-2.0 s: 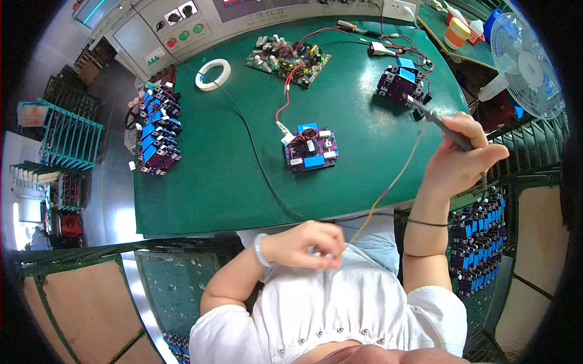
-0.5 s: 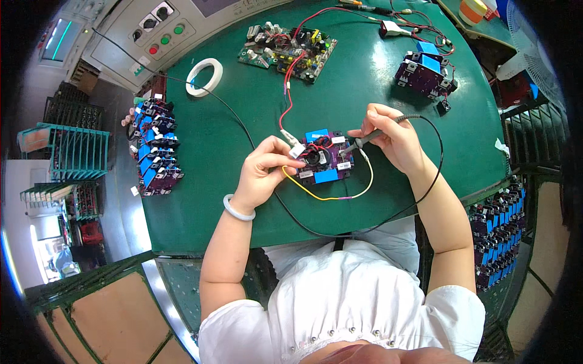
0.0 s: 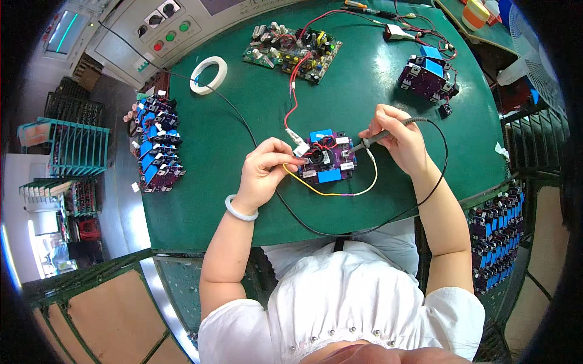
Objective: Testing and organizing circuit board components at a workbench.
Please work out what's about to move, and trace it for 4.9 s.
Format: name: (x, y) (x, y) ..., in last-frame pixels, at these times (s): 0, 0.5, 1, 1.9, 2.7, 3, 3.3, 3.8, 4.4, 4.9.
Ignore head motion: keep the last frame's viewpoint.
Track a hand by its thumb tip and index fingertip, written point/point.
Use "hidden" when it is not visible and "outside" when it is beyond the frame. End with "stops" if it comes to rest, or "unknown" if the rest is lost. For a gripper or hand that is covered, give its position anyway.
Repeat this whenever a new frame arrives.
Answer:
gray oscilloscope probe with ground lead: (373, 139) (380, 143) (373, 143) (388, 137) (384, 141) (380, 143) (383, 146) (381, 159) (341, 138) (349, 138)
left hand: (289, 168)/(299, 163) (301, 165)/(297, 158) (302, 170)/(295, 162) (311, 166)/(305, 159) (305, 170)/(300, 163) (303, 170)/(298, 162) (311, 172)/(306, 164) (309, 165)/(313, 158) (308, 165)/(311, 148) (308, 170)/(309, 138)
right hand: (379, 114)/(381, 132) (364, 150)/(366, 149) (355, 146)/(369, 143) (371, 127)/(383, 139) (368, 131)/(382, 144) (363, 132)/(378, 145) (369, 136)/(384, 147) (365, 153)/(373, 161) (324, 133)/(335, 142) (326, 132)/(339, 138)

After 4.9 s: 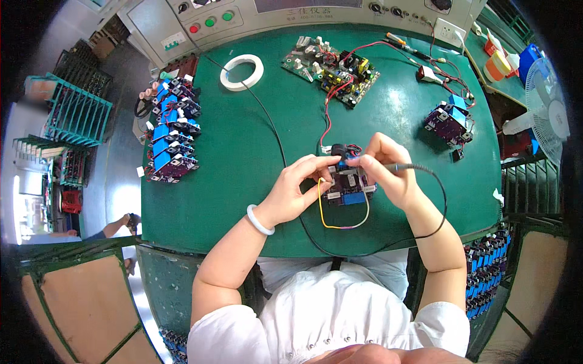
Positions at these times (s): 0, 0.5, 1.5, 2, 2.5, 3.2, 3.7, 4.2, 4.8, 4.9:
gray oscilloscope probe with ground lead: (379, 168) (359, 181) (360, 177) (369, 175) (363, 180) (383, 168) (358, 182) (356, 166) (398, 175) (405, 181)
red power lead with white connector: (328, 126) (328, 126) (328, 126) (328, 126) (328, 126) (328, 126) (328, 126) (319, 124) (329, 139) (338, 156)
left hand: (330, 190)/(338, 160) (325, 188)/(338, 163) (332, 186)/(344, 159) (326, 186)/(340, 158) (329, 188)/(342, 160) (332, 185)/(343, 161) (307, 169)/(311, 152) (312, 156)/(332, 141) (331, 165)/(337, 151) (355, 174)/(357, 150)
right hand: (360, 159)/(369, 166) (340, 176)/(355, 176) (345, 170)/(361, 174) (353, 160)/(365, 174) (346, 168)/(358, 177) (365, 155)/(377, 171) (341, 177)/(333, 150) (347, 165)/(336, 150) (388, 168)/(384, 156) (391, 173)/(389, 163)

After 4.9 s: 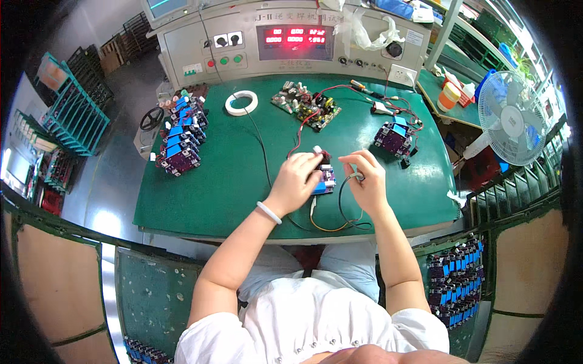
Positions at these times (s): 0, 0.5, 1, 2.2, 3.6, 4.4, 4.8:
purple circuit board with blue capacitors: (322, 178) (318, 176) (311, 172) (386, 149) stops
gray oscilloscope probe with ground lead: (357, 176) (385, 232) (321, 194) (398, 162) (428, 189) (367, 291) (427, 294)
left hand: (319, 175)/(320, 158) (325, 189)/(335, 174) (347, 333)/(348, 322) (345, 316)/(330, 306) outside unknown
right hand: (346, 171)/(342, 162) (360, 250)/(361, 243) (313, 199)/(317, 161) (395, 165)/(402, 151) (415, 180)/(428, 167) (400, 323)/(409, 321) (446, 342)/(448, 361)

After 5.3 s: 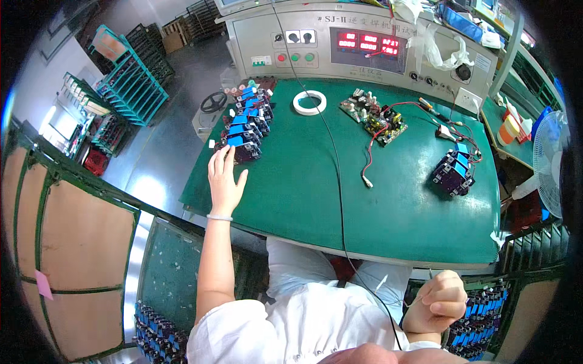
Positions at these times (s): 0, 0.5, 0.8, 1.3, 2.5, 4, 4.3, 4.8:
purple circuit board with blue capacitors: (240, 150) (242, 172) (248, 169) (373, 211) (387, 187) (374, 199) stops
gray oscilloscope probe with ground lead: (434, 284) (424, 273) (421, 273) (421, 262) (386, 221) (412, 179) stops
red power lead with white connector: (368, 164) (368, 164) (368, 164) (368, 164) (364, 148) (370, 147) stops
left hand: (242, 170)/(232, 149) (249, 187)/(227, 179) (257, 183)/(237, 176) (334, 232)/(346, 205) (357, 166)/(357, 163) (374, 175)/(380, 170) (375, 175)/(382, 169) (371, 172)/(381, 170)
right hand: (450, 326)/(434, 310) (442, 287)/(422, 277) (429, 276)/(412, 272) (410, 249)/(403, 249) (384, 215)/(398, 203) (393, 183)/(392, 179) stops

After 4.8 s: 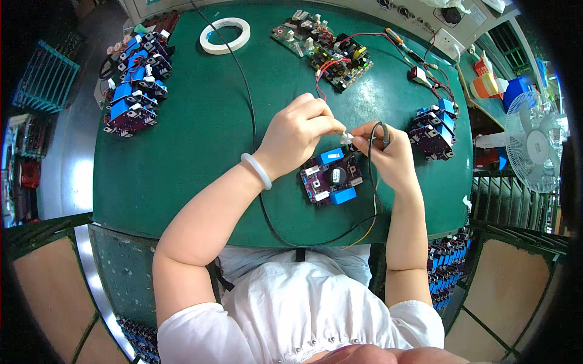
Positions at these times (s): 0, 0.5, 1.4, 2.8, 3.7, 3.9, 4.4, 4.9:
purple circuit board with blue capacitors: (332, 178) (327, 181) (320, 174) stops
gray oscilloscope probe with ground lead: (384, 137) (379, 136) (446, 278) (373, 166) (365, 169) (367, 166) (376, 170) (386, 172)
left hand: (324, 131)/(340, 130) (325, 130)/(338, 131) (337, 246)/(359, 216) (278, 175)/(292, 173) (283, 182)/(294, 179) (283, 187)/(288, 181) (289, 180)/(299, 180) (294, 185)/(303, 182)
right hand: (357, 143)/(352, 136) (350, 143)/(348, 138) (437, 359)/(447, 288) (370, 151)/(360, 167) (352, 169)/(355, 167) (351, 167)/(357, 164) (367, 172)/(369, 172) (377, 172)/(377, 169)

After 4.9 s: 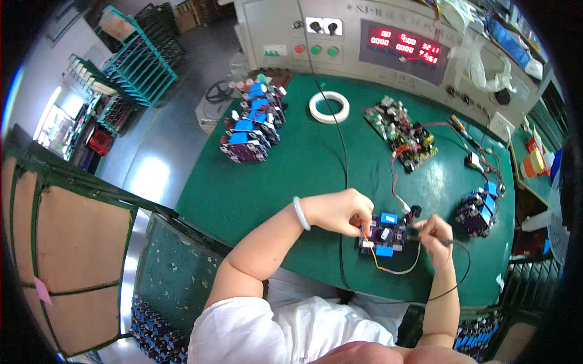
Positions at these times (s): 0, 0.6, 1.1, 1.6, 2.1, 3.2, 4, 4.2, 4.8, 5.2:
purple circuit board with blue capacitors: (383, 235) (383, 235) (383, 235) (383, 235) (383, 235) (386, 229) (462, 230) (462, 224) (468, 233) (468, 233)
purple circuit board with blue capacitors: (244, 147) (244, 147) (244, 147) (244, 147) (244, 147) (244, 147) (244, 147) (244, 147) (252, 165) (386, 240)
gray oscilloscope probe with ground lead: (431, 240) (390, 234) (389, 233) (395, 239) (435, 232) (384, 251) (465, 237) (467, 234) (447, 269) (383, 298)
left hand: (358, 238)/(365, 237) (355, 238)/(361, 234) (358, 236)/(363, 234) (358, 236)/(363, 234) (336, 276)/(365, 270) (354, 164)/(358, 159) (276, 166)/(277, 156) (236, 157)/(224, 140) (231, 178)/(238, 160) (372, 257)/(384, 248)
right hand: (424, 239)/(424, 237) (379, 233)/(384, 230) (381, 232)/(386, 230) (385, 242)/(389, 240) (424, 236)/(417, 234) (380, 251)/(392, 240) (461, 237)/(478, 221) (467, 235)/(481, 218) (436, 258)/(446, 252) (370, 298)/(380, 286)

